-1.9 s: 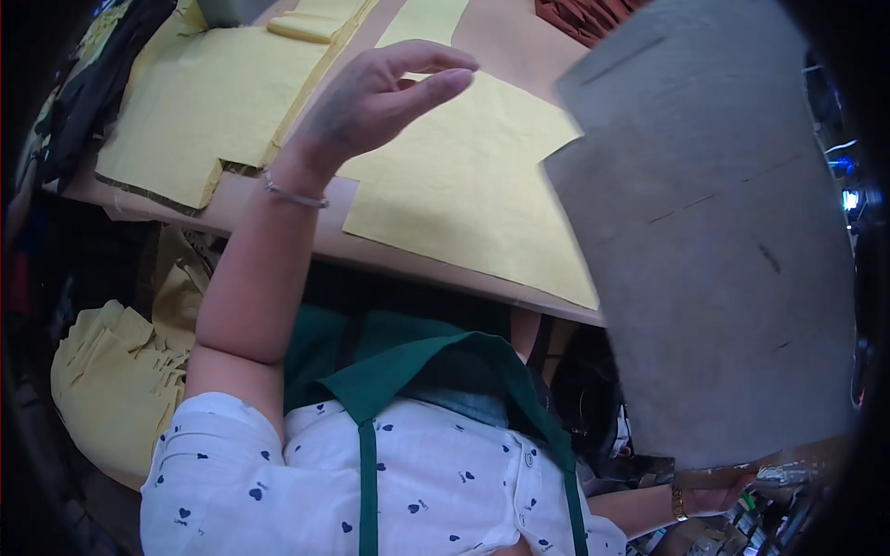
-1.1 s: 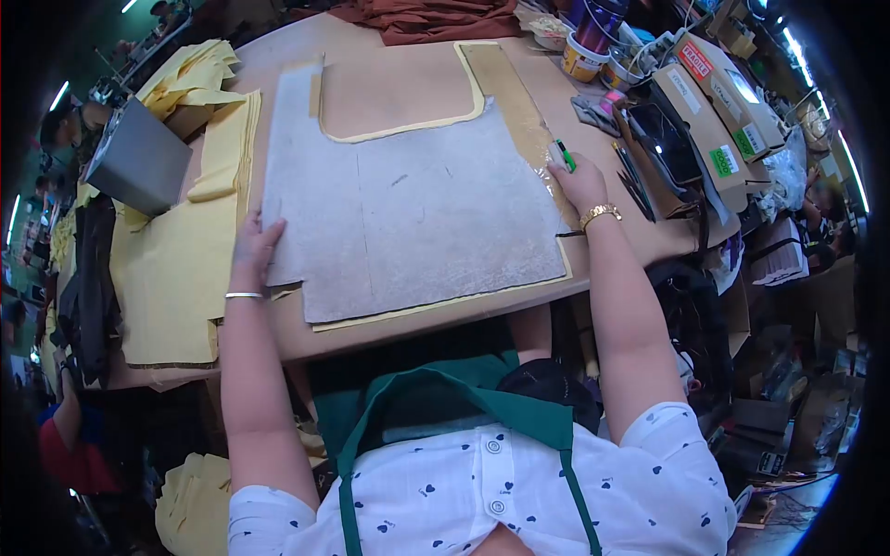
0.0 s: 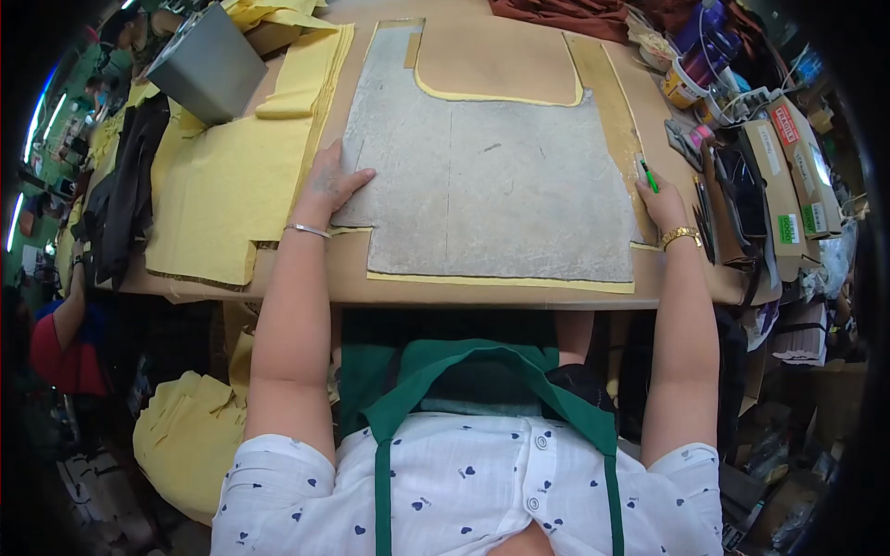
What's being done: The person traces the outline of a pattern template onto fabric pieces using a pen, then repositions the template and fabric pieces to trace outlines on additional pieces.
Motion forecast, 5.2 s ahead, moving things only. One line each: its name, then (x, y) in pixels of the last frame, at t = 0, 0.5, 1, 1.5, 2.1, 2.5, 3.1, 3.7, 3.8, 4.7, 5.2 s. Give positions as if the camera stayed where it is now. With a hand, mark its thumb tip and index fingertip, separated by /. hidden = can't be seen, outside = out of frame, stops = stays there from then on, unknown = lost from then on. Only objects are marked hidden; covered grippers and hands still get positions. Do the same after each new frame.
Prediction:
grey U-shaped pattern template: (492, 164) (483, 168) (481, 168) (509, 172) (510, 174) (509, 174) (505, 175) (484, 168) (485, 167) (490, 164) (491, 164)
left hand: (372, 173)/(348, 141) (358, 186)/(353, 153) (352, 186)/(348, 160) (362, 187)/(363, 150) (366, 185)/(366, 147) (364, 186)/(365, 148) (366, 185)/(369, 150) (364, 186)/(355, 158) (361, 184)/(352, 156) (362, 188)/(340, 143) (362, 188)/(340, 144)

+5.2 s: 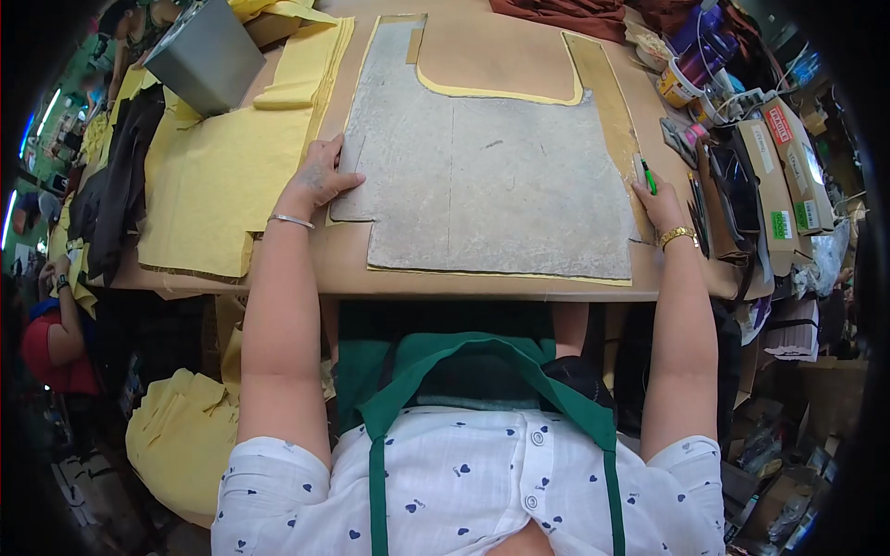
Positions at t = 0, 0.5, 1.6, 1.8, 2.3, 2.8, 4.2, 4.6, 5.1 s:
green pen: (648, 177) (668, 180) (551, 253) (671, 274) (430, 252) (464, 249) (591, 205) hidden hidden
left hand: (362, 179)/(340, 135) (366, 178)/(356, 120) (402, 249)/(414, 173) unknown
right hand: (634, 184)/(643, 168) (651, 171)/(657, 168) (520, 266)/(526, 260) (651, 273)/(654, 271) (397, 263)/(408, 257) (430, 266)/(439, 261) (566, 198)/(571, 201) (543, 364)/(538, 357) (570, 389)/(566, 384)

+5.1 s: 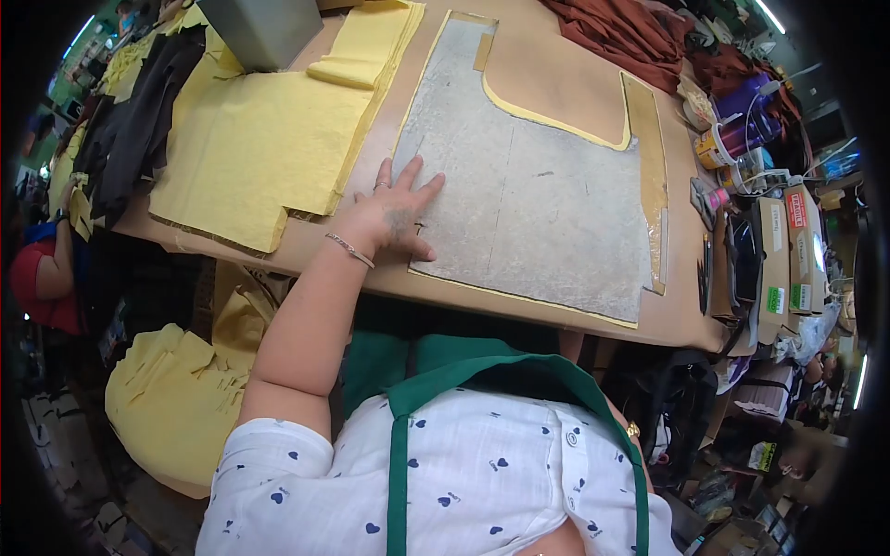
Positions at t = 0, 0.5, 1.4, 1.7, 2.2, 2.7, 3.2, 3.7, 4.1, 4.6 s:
grey U-shaped pattern template: (535, 186) (535, 186) (539, 191) (549, 190) (525, 201) stops
green pen: hidden hidden (671, 244) (671, 247) (673, 248) (654, 158) (375, 152) (409, 101) (462, 6) (537, 32)
left hand: (424, 259)/(438, 180) (422, 256)/(439, 178) (423, 262)/(442, 179) (430, 259)/(443, 179) (552, 176)/(540, 137) (538, 170)/(524, 132) (538, 170)/(521, 127) (537, 163)/(521, 124) stops
right hand: (568, 410)/(565, 406) (571, 431)/(570, 427) (666, 245)/(671, 248) (665, 245)/(670, 246) (661, 242)/(669, 244) (636, 159)/(633, 151) (371, 187)/(371, 179) (397, 130)/(399, 123) (447, 21)/(450, 18) (527, 51)/(523, 50)

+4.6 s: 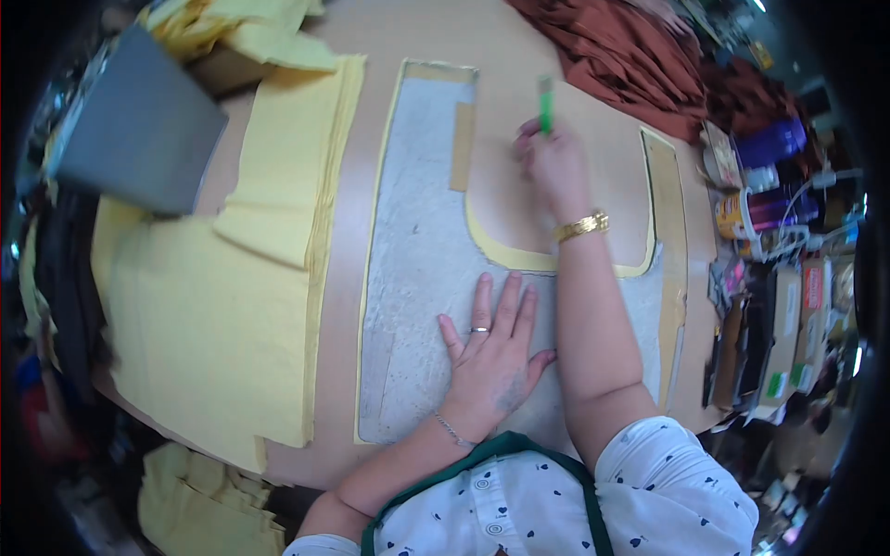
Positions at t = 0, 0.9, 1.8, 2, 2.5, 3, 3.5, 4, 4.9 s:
green pen: (545, 106) (495, 132) (477, 133) (314, 366) (339, 397) (402, 77) (315, 250) (329, 387) (497, 60)
left hand: (545, 353)/(532, 292) (395, 93)/(370, 88) (495, 185)/(451, 149) (500, 197)/(444, 157) (499, 191)/(453, 154) (500, 189)/(449, 150) (490, 191)/(441, 153) (497, 192)/(454, 156) (500, 192)/(456, 148)
right hand: (531, 141)/(524, 136) (493, 161)/(483, 155) (461, 132)/(441, 138) (319, 397)/(310, 378) (345, 422)/(338, 411) (390, 97)/(396, 90) (315, 274)/(314, 260) (336, 413)/(330, 403) (480, 50)/(485, 55)

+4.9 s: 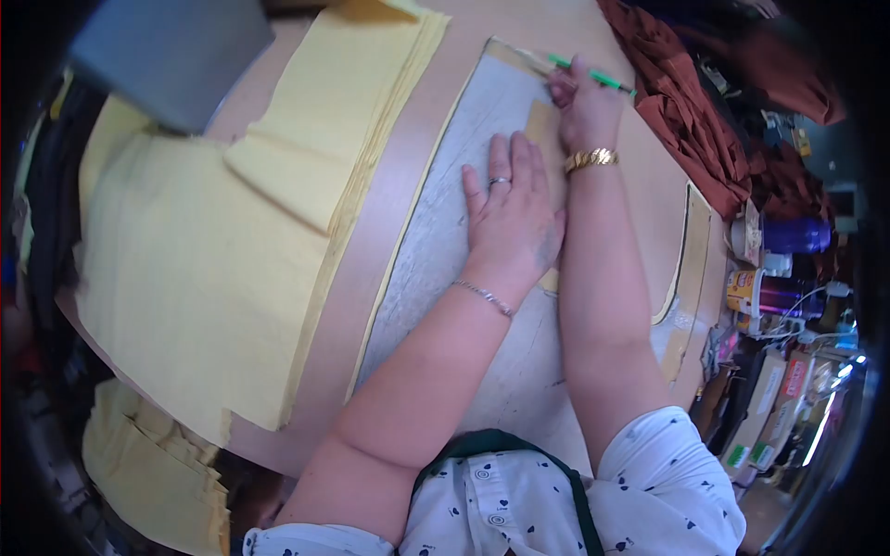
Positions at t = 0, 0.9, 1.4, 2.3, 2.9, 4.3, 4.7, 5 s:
green pen: (590, 72) (546, 24) (558, 31) (561, 218) (592, 85) (712, 256) (721, 171) (610, 86)
left hand: (560, 208)/(529, 147) (531, 96)/(536, 74) (524, 102)/(536, 81) (522, 99)/(537, 79) (526, 96)/(538, 79) (523, 90)/(533, 73) (522, 96)/(533, 78) (527, 99)/(538, 79)
right hand: (577, 56)/(579, 62) (512, 30)/(526, 27) (527, 39)/(540, 39) (544, 193)/(554, 183) (569, 82)/(579, 80) (693, 265)/(700, 262) (701, 162)/(707, 163) (580, 83)/(587, 85)

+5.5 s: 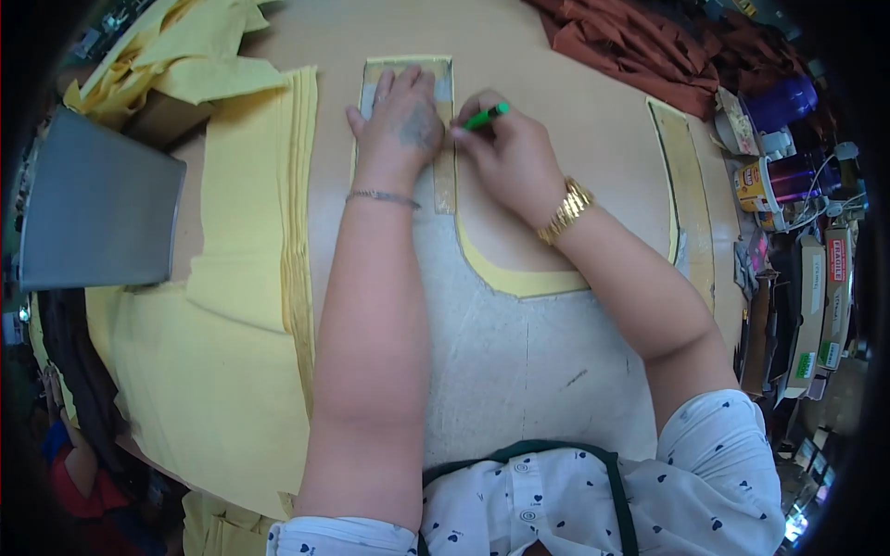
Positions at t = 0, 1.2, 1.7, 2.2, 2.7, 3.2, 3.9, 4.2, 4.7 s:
green pen: (481, 118) (689, 91) (684, 97) (720, 128) (742, 240) (729, 163) (737, 308) (733, 336) (738, 280)
left hand: (423, 104)/(425, 77) (428, 95)/(428, 68) (690, 207)/(689, 173) (691, 226)/(691, 174) unknown
right hand: (459, 134)/(471, 125) (677, 86)/(682, 85) (676, 96)/(683, 93) (707, 123)/(714, 124) (720, 226)/(723, 226) (713, 164)/(719, 167) (731, 304)/(730, 302) (726, 337)/(728, 334) (727, 296)/(733, 284)

